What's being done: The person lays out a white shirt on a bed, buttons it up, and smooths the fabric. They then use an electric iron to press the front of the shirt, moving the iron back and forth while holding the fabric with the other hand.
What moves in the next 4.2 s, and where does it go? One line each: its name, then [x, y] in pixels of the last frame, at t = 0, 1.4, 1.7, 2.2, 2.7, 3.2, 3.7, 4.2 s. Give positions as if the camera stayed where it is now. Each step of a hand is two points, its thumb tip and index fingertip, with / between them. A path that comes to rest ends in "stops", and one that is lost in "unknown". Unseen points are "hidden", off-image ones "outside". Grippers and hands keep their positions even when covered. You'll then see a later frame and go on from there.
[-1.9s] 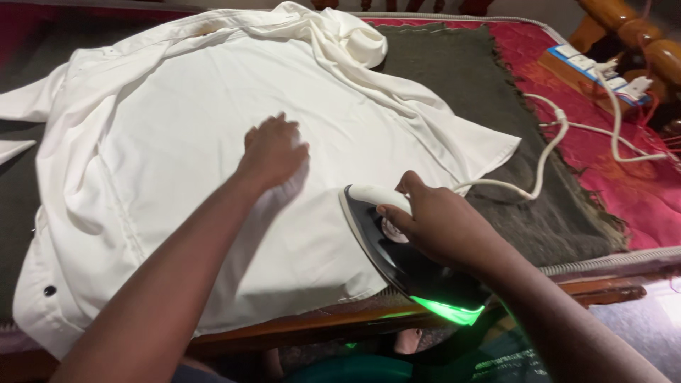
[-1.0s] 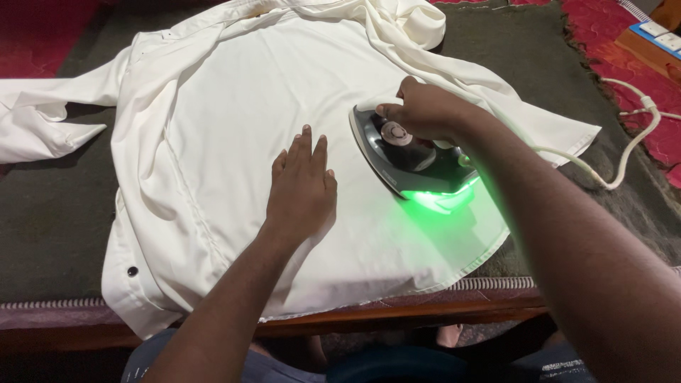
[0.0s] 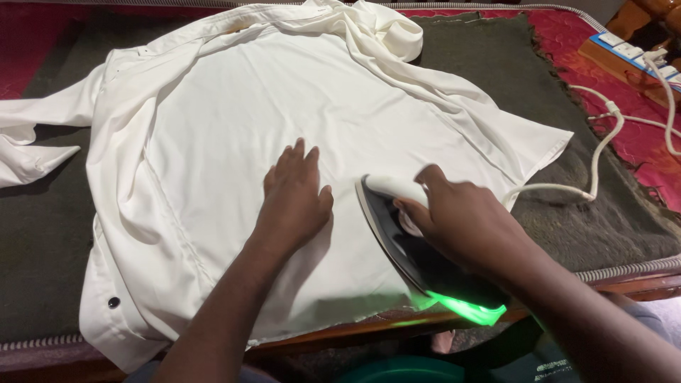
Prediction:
left hand: [324, 188]/[310, 151] [314, 179]/[287, 147] [313, 181]/[286, 147] [315, 183]/[289, 149] [312, 182]/[294, 144] [326, 183]/[299, 148] [329, 185]/[299, 144] [294, 139]/[269, 111]
right hand: [400, 203]/[426, 184] [313, 92]/[340, 84] [309, 87]/[337, 77] [340, 118]/[365, 104] [405, 150]/[433, 145] [374, 105]/[400, 119] [333, 80]/[361, 90] [310, 72]/[333, 70]

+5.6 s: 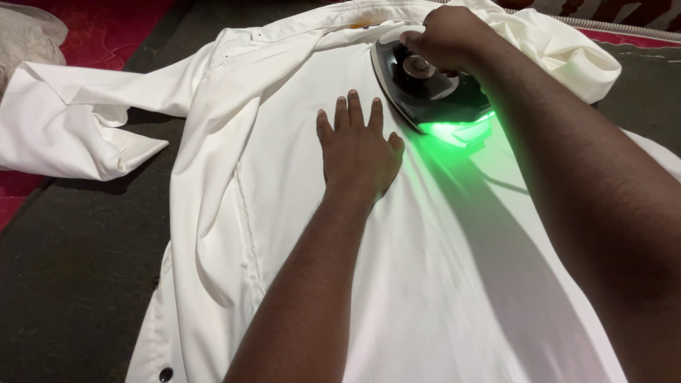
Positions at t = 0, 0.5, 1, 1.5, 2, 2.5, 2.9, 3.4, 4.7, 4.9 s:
left hand: [395, 136]/[376, 98] [393, 134]/[374, 96] [395, 133]/[374, 94] [396, 134]/[376, 96] [394, 134]/[373, 95] [422, 157]/[371, 96] unknown
right hand: [405, 38]/[436, 57] [404, 29]/[433, 46] [427, 44]/[454, 49] [420, 25]/[443, 32] [447, 61]/[474, 59] [475, 82]/[500, 71] [456, 44]/[480, 39] [452, 23]/[474, 24] [472, 17]/[490, 28] [466, 34]/[484, 43]

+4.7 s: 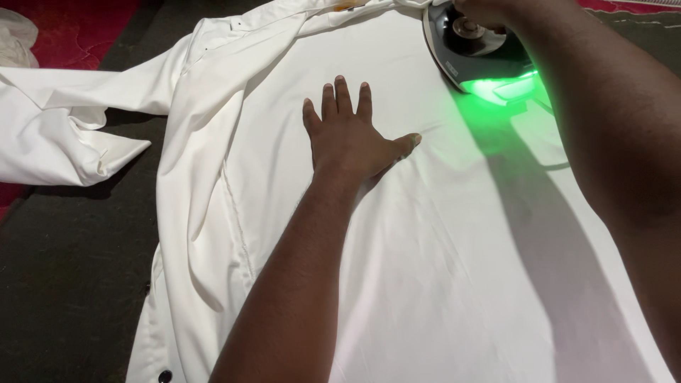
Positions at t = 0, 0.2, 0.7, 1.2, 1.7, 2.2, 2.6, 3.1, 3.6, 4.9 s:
left hand: [416, 141]/[361, 83] [415, 141]/[361, 85] [410, 145]/[357, 83] [413, 145]/[357, 84] [415, 148]/[362, 88] [418, 146]/[364, 89] [396, 117]/[361, 89] [367, 119]/[358, 92] [380, 115]/[359, 91] [384, 128]/[350, 89]
right hand: outside/[478, 6] [452, 14]/[472, 22] [501, 53]/[532, 60] [571, 115]/[592, 115] [498, 60]/[525, 57] [446, 23]/[472, 16] [434, 38]/[443, 19] [442, 70]/[450, 52] [473, 114]/[477, 101] outside/[597, 337]

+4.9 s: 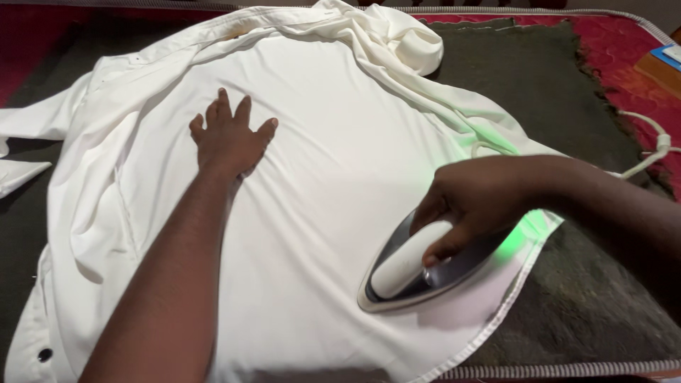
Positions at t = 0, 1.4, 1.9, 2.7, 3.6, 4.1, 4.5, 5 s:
left hand: [273, 124]/[244, 98] [370, 151]/[332, 114] [336, 202]/[310, 158] [329, 206]/[304, 165] [317, 202]/[296, 167] [316, 202]/[294, 167] [314, 197]/[295, 163] [306, 203]/[272, 165]
right hand: [436, 265]/[420, 245] [490, 369]/[475, 316] [455, 276]/[486, 249] [370, 153]/[417, 161] [341, 111]/[383, 144] [317, 83]/[354, 104] [324, 88]/[358, 115] [359, 155]/[404, 183]

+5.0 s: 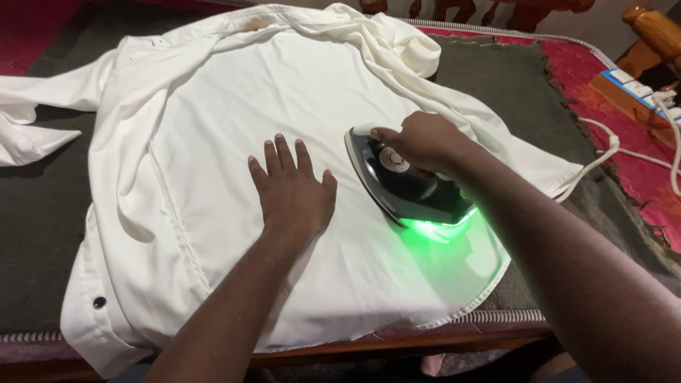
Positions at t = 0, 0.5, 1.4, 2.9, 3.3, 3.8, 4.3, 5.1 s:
left hand: [327, 174]/[296, 141] [331, 173]/[297, 140] [314, 174]/[292, 142] [309, 162]/[276, 135] [311, 163]/[270, 132] [302, 161]/[263, 128] stops
right hand: [376, 132]/[413, 159] [350, 99]/[387, 114] [352, 118]/[382, 139] [325, 82]/[329, 70] [367, 142]/[364, 125] [343, 100]/[343, 86] [295, 40]/[297, 31] [355, 114]/[360, 99]

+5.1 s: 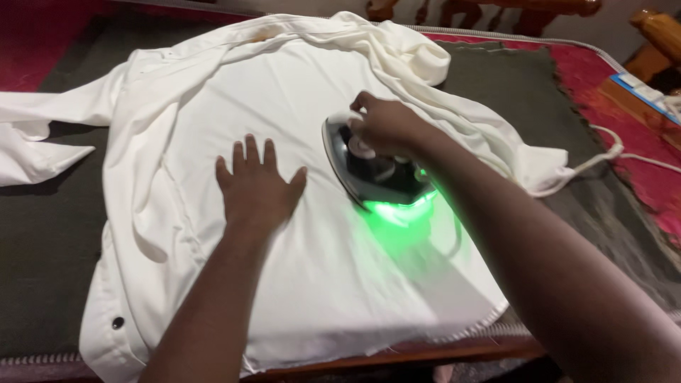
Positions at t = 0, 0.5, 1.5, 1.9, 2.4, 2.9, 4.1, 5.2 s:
left hand: [303, 172]/[266, 141] [306, 174]/[268, 143] [336, 183]/[315, 148] [335, 181]/[314, 147] [330, 183]/[311, 145] [352, 195]/[329, 153] [371, 201]/[348, 157] [381, 218]/[354, 156]
right hand: [354, 126]/[359, 110] [445, 254]/[447, 225] [315, 54]/[317, 42] [303, 41]/[306, 31] [355, 105]/[360, 88] [464, 243]/[466, 217] [340, 48]/[342, 36] [470, 231]/[475, 205]

